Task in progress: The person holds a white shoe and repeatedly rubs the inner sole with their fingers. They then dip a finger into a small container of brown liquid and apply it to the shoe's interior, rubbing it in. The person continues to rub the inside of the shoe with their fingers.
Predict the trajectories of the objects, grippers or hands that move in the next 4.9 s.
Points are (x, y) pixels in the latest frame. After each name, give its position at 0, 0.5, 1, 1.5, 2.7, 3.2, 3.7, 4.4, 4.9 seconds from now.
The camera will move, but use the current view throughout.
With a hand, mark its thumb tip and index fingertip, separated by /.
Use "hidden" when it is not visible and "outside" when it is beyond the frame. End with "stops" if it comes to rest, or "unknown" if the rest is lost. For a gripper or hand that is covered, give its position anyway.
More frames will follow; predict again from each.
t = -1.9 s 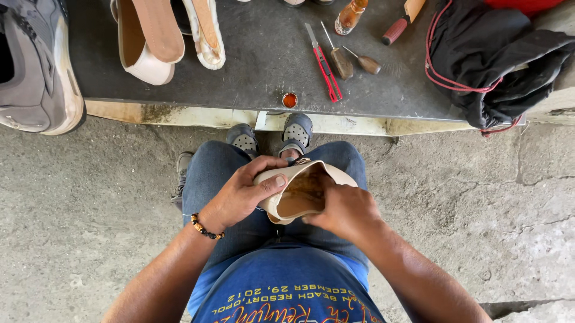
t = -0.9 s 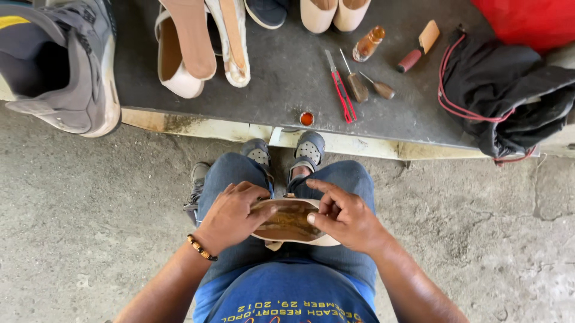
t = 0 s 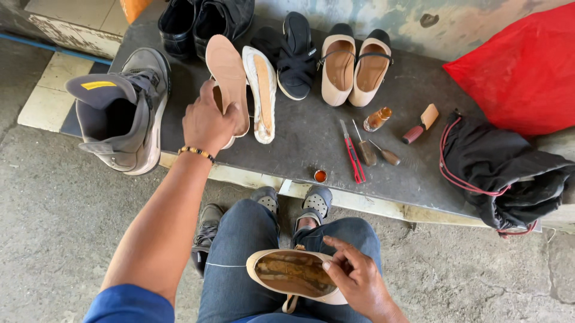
cream flat shoe with strap: (298, 275) (296, 273) (298, 278) (307, 284) stops
insole with white and tan underside: (261, 93) (262, 79) (270, 108) (305, 133) (299, 113) (345, 242) (298, 213) (311, 229) (307, 226)
left hand: (234, 110)/(214, 88) (275, 137)/(273, 106) (280, 124)/(279, 114) (277, 156)/(313, 155) (284, 157)/(302, 138) (297, 258)/(302, 249) (276, 244)/(289, 227) (291, 267)/(308, 236) (278, 254)/(294, 233)
right hand: (329, 269)/(326, 246) (325, 269)/(327, 270) (326, 269)/(323, 248) (301, 222)/(295, 184) (328, 279)/(303, 233) (356, 263)/(382, 240) (359, 252)/(369, 233) (307, 280)/(316, 224) (328, 269)/(334, 220)

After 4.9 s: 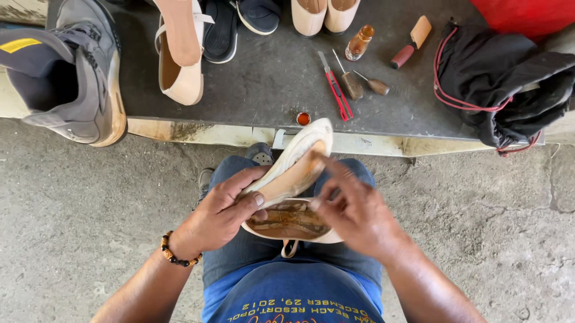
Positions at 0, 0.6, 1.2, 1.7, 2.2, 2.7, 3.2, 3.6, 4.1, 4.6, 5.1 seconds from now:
insole with white and tan underside: (289, 169) (305, 202) (302, 225) (283, 204) (279, 212) (275, 219) stops
left hand: (262, 200)/(277, 178) (268, 219)/(286, 217) (280, 229)/(285, 229) (253, 219)/(267, 204) (265, 240)/(267, 219) (256, 261)/(257, 239) (254, 247)/(254, 238) (264, 246)/(264, 229) (255, 239)/(253, 232) (255, 242)/(255, 237) (258, 243)/(261, 238)
right hand: (315, 208)/(316, 158) (319, 221)/(326, 187) (312, 268)/(297, 225) (303, 231)/(294, 211) (303, 234)/(294, 226) (298, 234)/(299, 231) (293, 230)/(297, 230) (290, 224)/(295, 230) (291, 229)/(296, 228) (294, 227)/(294, 225) (292, 226)/(290, 223)

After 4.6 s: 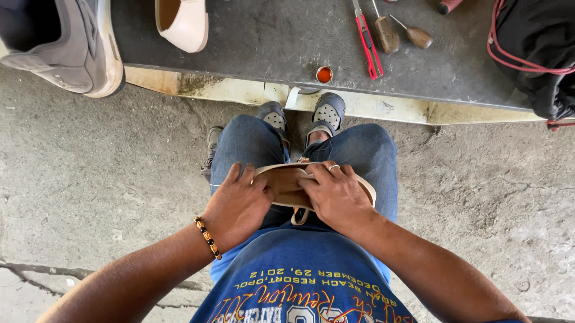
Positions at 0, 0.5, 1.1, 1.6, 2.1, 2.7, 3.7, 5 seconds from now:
left hand: (264, 206)/(264, 202) (267, 208)/(271, 203) (268, 218)/(268, 201) (267, 220)/(270, 198) (269, 219)/(273, 198) (269, 206)/(272, 193) (283, 211)/(284, 160) (273, 209)/(271, 203)
right hand: (307, 194)/(307, 192) (304, 193)/(302, 189) (309, 197)/(312, 195) (308, 198)/(310, 195) (308, 200)/(308, 193) (320, 203)/(317, 197) (310, 201)/(310, 196) (306, 194)/(306, 192)

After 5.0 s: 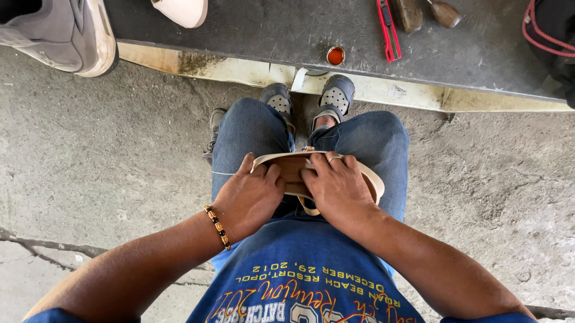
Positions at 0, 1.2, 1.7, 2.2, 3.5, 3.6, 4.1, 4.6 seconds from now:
cream flat shoe with strap: (305, 176) (305, 186) (308, 180) (311, 173) (293, 174) (293, 173) (294, 173) (300, 172)
insole with white and tan underside: (292, 174) (324, 180) (320, 186) (317, 182) (296, 183) (294, 181) (293, 179) (292, 175)
left hand: (277, 198)/(275, 192) (275, 211)/(274, 188) (300, 217)/(297, 170) (301, 216)/(293, 165) (296, 188)/(309, 169) (299, 184)/(306, 167) (315, 184)/(315, 167) (305, 175)/(303, 168)
right hand: (312, 184)/(312, 181) (373, 163)/(352, 147) (354, 166)/(343, 153) (356, 175)/(348, 152) (322, 207)/(310, 175) (317, 209)/(308, 175) (312, 209)/(309, 171) (306, 209)/(313, 162)

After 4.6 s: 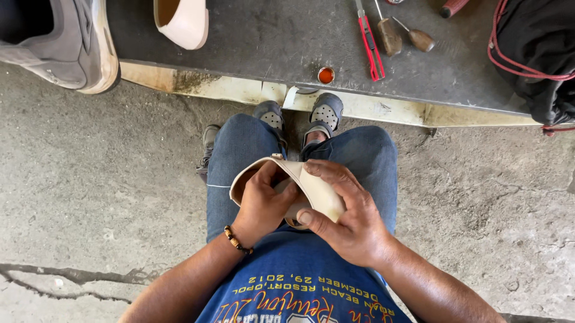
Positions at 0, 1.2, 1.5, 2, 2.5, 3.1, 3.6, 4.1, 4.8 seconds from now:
cream flat shoe with strap: (295, 184) (294, 186) (298, 187) (299, 193) (300, 194) (310, 187) (308, 184) (308, 193) (318, 191)
insole with white and tan underside: (287, 187) (255, 188) (255, 191) hidden hidden hidden hidden hidden hidden
left hand: (299, 187)/(297, 181) (321, 197)/(308, 189) (320, 222)/(325, 216) (317, 240)/(336, 216) (335, 240)/(330, 238) (352, 226)/(364, 210) (335, 208)/(336, 203) (347, 210)/(351, 207) (361, 236)/(377, 211)
right hand: (302, 218)/(308, 174) (309, 212)/(311, 174) (323, 201)/(319, 167) (333, 211)/(318, 176) (335, 195)/(322, 172) (342, 184)/(333, 173) (329, 187)/(325, 170) (336, 181)/(324, 171) (352, 187)/(342, 175)

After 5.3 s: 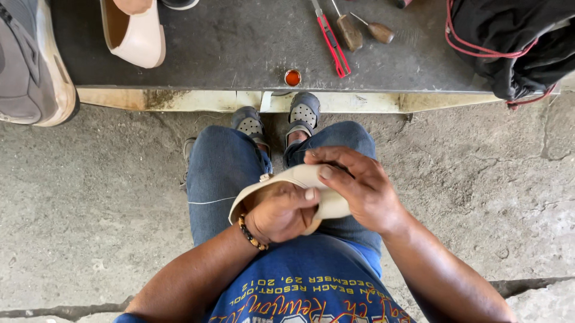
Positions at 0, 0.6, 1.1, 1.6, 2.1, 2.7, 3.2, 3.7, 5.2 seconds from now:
left hand: (325, 193)/(322, 197) (305, 231)/(285, 208) (255, 166)/(264, 158) (263, 238)/(261, 224) (266, 213)/(266, 198) (275, 196)/(265, 187) (266, 192)/(263, 190) (272, 197)/(270, 186) (312, 205)/(312, 201)
right hand: (321, 175)/(311, 162) (331, 174)/(325, 164) (340, 156)/(337, 152) (341, 156)/(339, 150) (339, 161)/(338, 155) (337, 165)/(338, 159) (336, 166)/(336, 159) (338, 165)/(338, 160) (327, 175)/(327, 165)

